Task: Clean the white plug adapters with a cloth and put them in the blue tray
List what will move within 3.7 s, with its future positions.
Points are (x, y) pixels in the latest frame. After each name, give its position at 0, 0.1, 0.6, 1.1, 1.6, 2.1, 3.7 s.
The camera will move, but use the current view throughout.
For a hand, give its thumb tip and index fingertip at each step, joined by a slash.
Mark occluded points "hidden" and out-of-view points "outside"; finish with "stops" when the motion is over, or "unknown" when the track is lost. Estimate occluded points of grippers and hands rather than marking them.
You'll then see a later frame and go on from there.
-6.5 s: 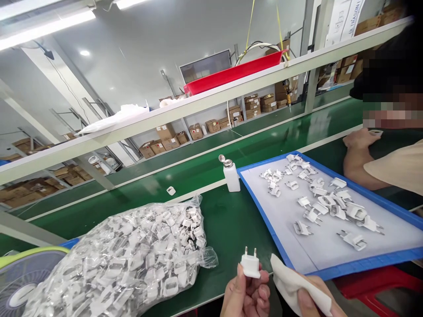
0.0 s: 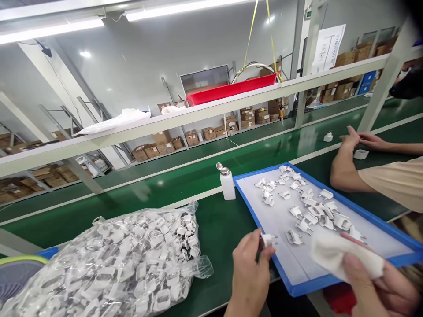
white cleaning cloth: hidden hidden hidden (286, 235) (221, 172) (223, 172) (236, 260)
white plug adapter: (267, 240) (271, 226) (294, 231) stops
white plug adapter: hidden hidden hidden hidden hidden (238, 254) (231, 270)
left hand: (270, 247)/(268, 232) (275, 233)/(272, 216) (213, 229)/(216, 216) (183, 228)/(190, 231) (230, 257)/(239, 257) (238, 257)/(238, 255) (230, 283)/(236, 270)

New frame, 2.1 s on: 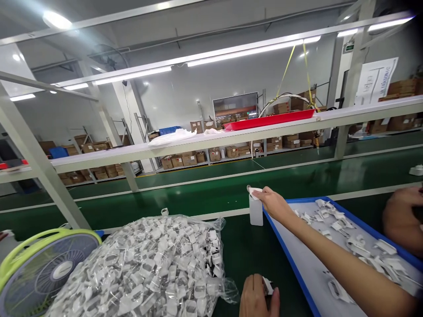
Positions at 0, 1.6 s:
white cleaning cloth: (255, 192) (268, 289)
white plug adapter: (267, 286) (260, 301)
left hand: (268, 290)/(267, 287) (259, 315)/(265, 303)
right hand: (255, 202)/(255, 196) (280, 305)/(259, 284)

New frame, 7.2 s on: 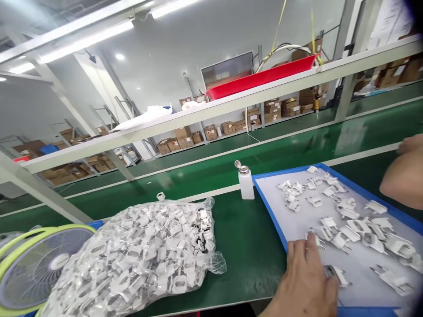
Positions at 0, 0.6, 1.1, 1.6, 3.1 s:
white cleaning cloth: hidden (285, 209) (243, 171) (244, 170) (255, 266)
white plug adapter: hidden hidden (221, 222) (254, 269) (246, 269)
left hand: (334, 281)/(317, 235) (204, 233)/(214, 221) (217, 231)/(224, 223) (252, 273)/(268, 273) (237, 270)/(252, 267)

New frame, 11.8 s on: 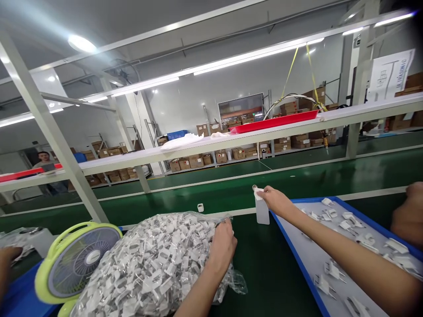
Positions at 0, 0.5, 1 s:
white cleaning cloth: (259, 193) (261, 194) (288, 263)
white plug adapter: hidden (285, 291) (275, 291)
left hand: (234, 236)/(234, 228) (278, 310)/(286, 286) (267, 304)/(276, 273)
right hand: (259, 202)/(259, 195) (261, 199)/(261, 193) (288, 255)/(284, 262)

